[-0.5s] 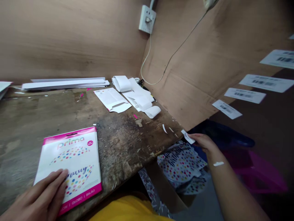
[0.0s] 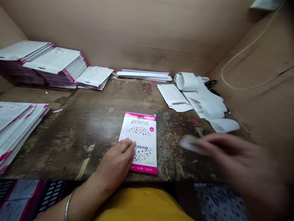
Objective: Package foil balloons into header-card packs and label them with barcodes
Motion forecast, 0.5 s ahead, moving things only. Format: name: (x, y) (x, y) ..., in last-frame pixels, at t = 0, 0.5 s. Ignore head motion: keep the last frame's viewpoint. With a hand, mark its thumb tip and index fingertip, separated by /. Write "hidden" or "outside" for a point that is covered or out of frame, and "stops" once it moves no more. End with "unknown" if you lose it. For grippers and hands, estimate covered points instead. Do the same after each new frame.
white barcode label: (191, 145) (137, 137)
right hand: (177, 140)/(177, 141) (140, 136)/(141, 140)

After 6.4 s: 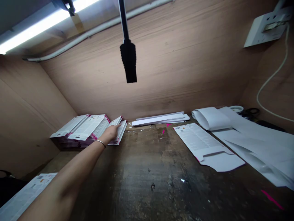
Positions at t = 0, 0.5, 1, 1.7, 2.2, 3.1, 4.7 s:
bundle of pink and white balloon packs: (116, 125) (126, 129) (147, 138) outside outside hidden hidden
white paper strip: hidden hidden hidden hidden hidden (156, 119) (167, 112)

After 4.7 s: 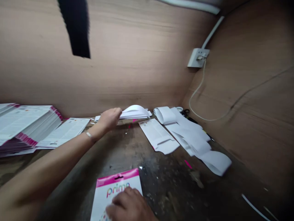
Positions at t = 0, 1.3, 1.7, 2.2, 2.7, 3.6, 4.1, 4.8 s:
white paper strip: (134, 108) (145, 204) outside outside outside outside outside outside
left hand: (121, 119)/(122, 119) outside outside outside outside outside outside outside

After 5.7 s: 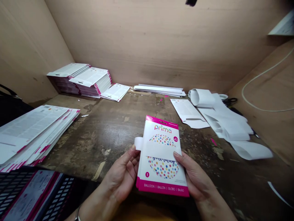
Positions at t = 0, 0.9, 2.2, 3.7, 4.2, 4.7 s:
bundle of pink and white balloon packs: (162, 156) (156, 157) (155, 155) hidden hidden (159, 156)
white paper strip: (158, 151) (154, 152) (151, 152) hidden hidden (159, 153)
left hand: (135, 147)/(138, 147) (140, 152)/(143, 155) (142, 151)/(144, 149) unknown
right hand: (173, 154)/(166, 146) (164, 153)/(165, 147) (155, 175)/(153, 154) (240, 173)/(226, 166) unknown

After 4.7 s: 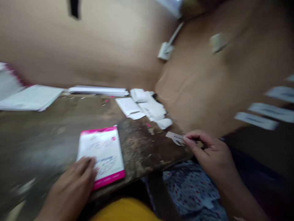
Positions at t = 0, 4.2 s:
right hand: (183, 137)/(182, 139) outside

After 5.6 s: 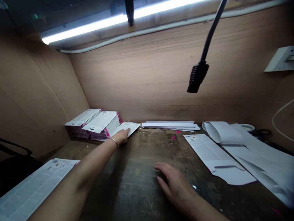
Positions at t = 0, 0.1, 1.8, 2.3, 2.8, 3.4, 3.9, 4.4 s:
small stack of pink and white balloon packs: (127, 128) (126, 130) (121, 208) (121, 208) (121, 208) (189, 170) (181, 204) (176, 211)
few pink and white balloon packs: (101, 121) (101, 121) (106, 117) (106, 111) (119, 101) (164, 216) outside outside
left hand: (131, 138)/(130, 134) (133, 136)/(132, 132) (107, 123)/(107, 116) (107, 121)/(106, 119) (106, 115)/(116, 111) outside/(143, 184) outside outside/(152, 203)
right hand: (161, 178)/(155, 169) (167, 176)/(161, 168) unknown

